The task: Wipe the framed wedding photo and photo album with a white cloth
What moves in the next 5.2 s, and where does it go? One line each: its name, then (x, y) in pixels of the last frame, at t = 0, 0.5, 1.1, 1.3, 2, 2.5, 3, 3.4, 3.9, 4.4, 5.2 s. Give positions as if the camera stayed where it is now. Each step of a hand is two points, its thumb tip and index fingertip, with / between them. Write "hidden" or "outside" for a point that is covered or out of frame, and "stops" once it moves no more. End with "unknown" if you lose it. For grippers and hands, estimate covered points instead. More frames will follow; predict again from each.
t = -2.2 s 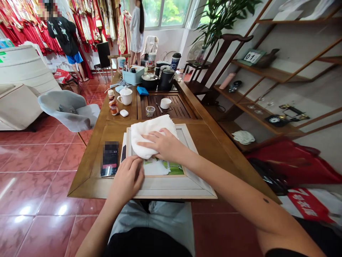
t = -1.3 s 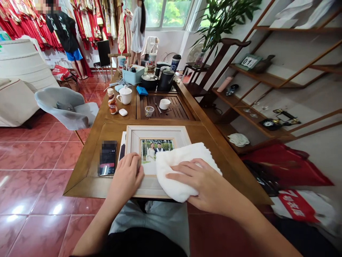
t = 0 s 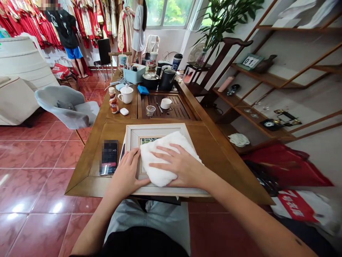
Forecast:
white cloth: (168, 158) (153, 138) (179, 137) (185, 139) (202, 180) (171, 181) (175, 180) (197, 179) (186, 141) (177, 168) (163, 161)
left hand: (151, 178)/(144, 151) (155, 180)/(145, 152) (155, 179)/(143, 150) (155, 180)/(144, 150) (155, 178)/(144, 151) (140, 161)/(144, 152) (137, 163)/(144, 153) (145, 165)/(145, 152) (156, 184)/(145, 151) (155, 182)/(146, 151) (150, 176)/(147, 154)
right hand: (163, 180)/(149, 164) (146, 157)/(136, 143) (167, 149)/(163, 140) (176, 149)/(172, 140) (193, 204)/(181, 183) (160, 214)/(150, 186) (168, 213)/(157, 188) (191, 202)/(179, 183) (175, 150)/(172, 140) (170, 197)/(160, 176) (158, 185)/(146, 167)

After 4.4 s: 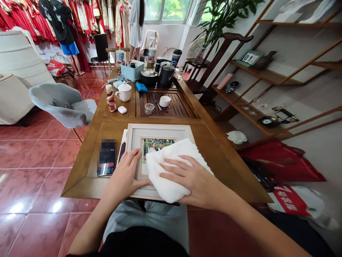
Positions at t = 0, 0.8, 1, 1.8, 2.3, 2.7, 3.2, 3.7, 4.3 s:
white cloth: (176, 168) (162, 161) (162, 159) (155, 140) (150, 131) (147, 128) (157, 138) (168, 142) (173, 153)
left hand: (153, 182)/(145, 151) (148, 177)/(145, 154) (150, 177)/(145, 153) (156, 183)/(145, 153) (155, 183)/(145, 152) (155, 183)/(145, 151) (155, 183)/(145, 152) (155, 183)/(145, 151) (152, 180)/(145, 152)
right hand: (170, 198)/(159, 177) (157, 185)/(144, 168) (161, 177)/(148, 164) (151, 155)/(142, 143) (144, 148)/(136, 138) (145, 145)/(134, 137) (159, 153)/(147, 145) (165, 158)/(156, 149) (168, 174)/(158, 163)

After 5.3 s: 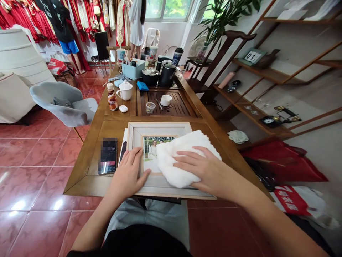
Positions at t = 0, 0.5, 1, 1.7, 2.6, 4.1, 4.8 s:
white cloth: (187, 158) (170, 177) (190, 163) (198, 175) (198, 149) (175, 143) (169, 157)
left hand: (150, 170)/(146, 151) (138, 164)/(144, 151) (139, 164)/(145, 151) (138, 164)/(145, 151) (139, 163)/(145, 151) (139, 164)/(145, 151) (134, 163)/(143, 151)
right hand: (183, 181)/(171, 172) (175, 194)/(161, 184) (183, 187)/(174, 178) (193, 195)/(184, 184) (191, 162)/(185, 154) (172, 155)/(164, 148) (167, 171)/(157, 165)

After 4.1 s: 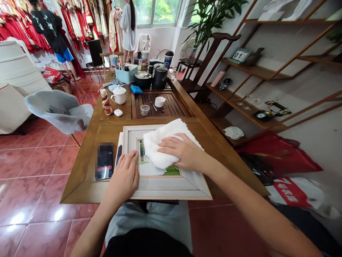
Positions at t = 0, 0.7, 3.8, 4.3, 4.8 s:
white cloth: (169, 143) (164, 159) (242, 161) (212, 157) (174, 152)
framed wedding photo: (158, 157) (158, 157) (218, 162) (214, 161) (214, 161)
left hand: (135, 167)/(141, 154) (130, 167)/(138, 154) (211, 187)/(211, 163) (153, 176)/(142, 151) (152, 184)/(140, 156)
right hand: (167, 156)/(159, 149) (163, 172)/(153, 166) (256, 149)/(254, 144) unknown

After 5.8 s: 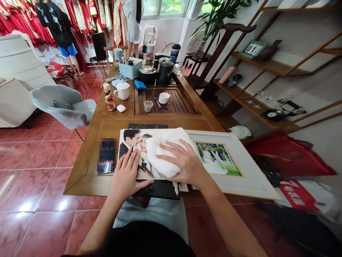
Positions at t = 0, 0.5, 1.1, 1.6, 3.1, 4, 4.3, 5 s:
white cloth: (170, 152) (166, 156) (164, 159) (168, 156) (173, 164) (177, 166) (179, 167) (172, 161)
right hand: (162, 177)/(154, 160) (162, 180)/(152, 163) (163, 182)/(152, 167) (164, 179)/(154, 164) (170, 187)/(160, 171) (176, 188)/(166, 171) (177, 189)/(167, 173) (169, 181)/(160, 166)

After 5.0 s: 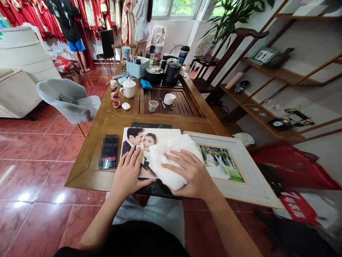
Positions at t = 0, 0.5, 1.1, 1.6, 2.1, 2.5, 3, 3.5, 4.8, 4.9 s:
white cloth: (175, 160) (176, 153) (173, 150) (168, 152) (172, 146) (169, 150) (172, 145) (169, 147) (164, 141) (168, 137)
right hand: (171, 180)/(163, 164) (168, 176)/(162, 160) (164, 170)/(160, 156) (163, 172)/(157, 156) (162, 166)/(158, 152) (162, 168)/(157, 153) (163, 164)/(158, 151) (161, 163)/(156, 149) (157, 159)/(152, 144) (157, 156)/(153, 141)

